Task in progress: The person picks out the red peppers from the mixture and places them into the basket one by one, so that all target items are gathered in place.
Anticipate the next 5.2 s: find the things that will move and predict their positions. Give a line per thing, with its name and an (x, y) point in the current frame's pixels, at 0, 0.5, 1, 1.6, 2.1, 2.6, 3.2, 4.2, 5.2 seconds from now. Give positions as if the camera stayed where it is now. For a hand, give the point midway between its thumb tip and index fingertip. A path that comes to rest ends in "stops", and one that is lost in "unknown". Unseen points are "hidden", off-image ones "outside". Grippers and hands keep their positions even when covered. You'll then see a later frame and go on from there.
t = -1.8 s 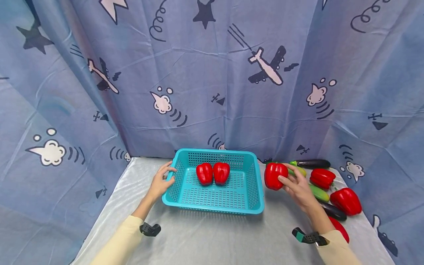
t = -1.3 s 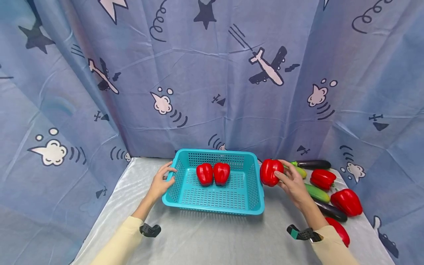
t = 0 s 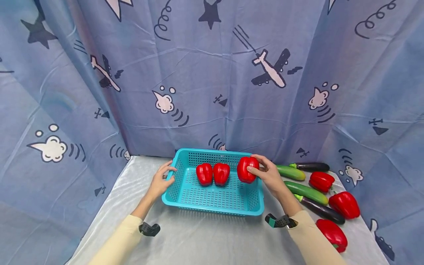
red bell pepper: (248, 169) (242, 170) (239, 170) (238, 172) (236, 172) (236, 172) (238, 171) (239, 170) (239, 174)
right hand: (256, 162) (249, 163) (246, 165) (244, 166) stops

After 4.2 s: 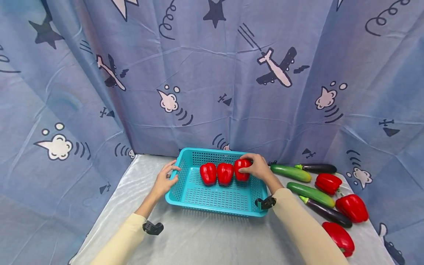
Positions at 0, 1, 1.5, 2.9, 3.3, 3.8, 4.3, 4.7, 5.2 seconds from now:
red bell pepper: (242, 170) (243, 174) (242, 179) stops
right hand: (247, 164) (246, 167) (243, 171) (251, 162) (264, 160) (279, 168) (292, 179) (300, 181) (309, 184)

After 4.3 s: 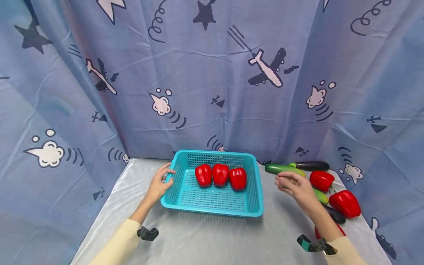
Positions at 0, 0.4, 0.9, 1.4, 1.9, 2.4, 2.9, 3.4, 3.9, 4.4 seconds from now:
red bell pepper: (329, 233) (329, 233) (329, 233) (329, 233) (329, 233) (327, 235) (324, 233) (312, 222) (304, 212) (297, 206)
right hand: (284, 177) (292, 179) (302, 181) (316, 189) (332, 212) (333, 223) (329, 223) (317, 211) (309, 201) (305, 195)

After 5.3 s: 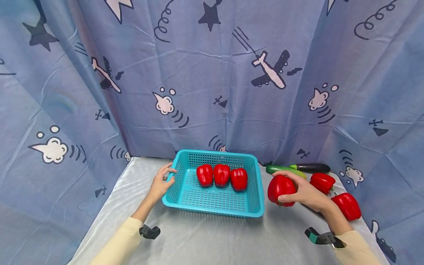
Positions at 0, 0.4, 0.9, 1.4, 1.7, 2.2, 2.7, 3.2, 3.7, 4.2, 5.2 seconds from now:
red bell pepper: (282, 191) (271, 184) (260, 180) (250, 183) (244, 183) (241, 179) (235, 178) (230, 178) (223, 179) (215, 181) (201, 185)
right hand: (283, 185) (272, 180) (263, 174) (254, 178) (253, 177) (251, 172) (241, 173) (236, 171) (231, 173) (223, 177) (210, 180)

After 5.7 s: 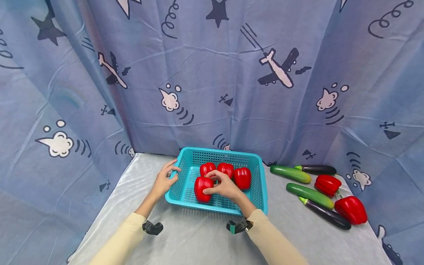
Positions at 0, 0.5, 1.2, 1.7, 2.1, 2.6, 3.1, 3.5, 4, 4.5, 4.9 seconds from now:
right hand: (212, 183) (215, 185) (216, 187) (216, 189) (217, 189) (218, 187) (227, 179) (239, 174) (252, 177) (273, 180) (300, 183)

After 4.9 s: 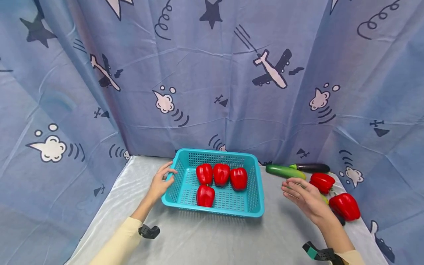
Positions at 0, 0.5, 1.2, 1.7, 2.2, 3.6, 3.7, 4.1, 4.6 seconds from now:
red bell pepper: (345, 206) (345, 206) (345, 206) (345, 206) (345, 205) (331, 194) (329, 194) (317, 193) (304, 189)
right hand: (295, 181) (327, 190) (350, 194) (354, 191) (350, 193) (335, 184) (333, 184) (323, 183) (308, 179)

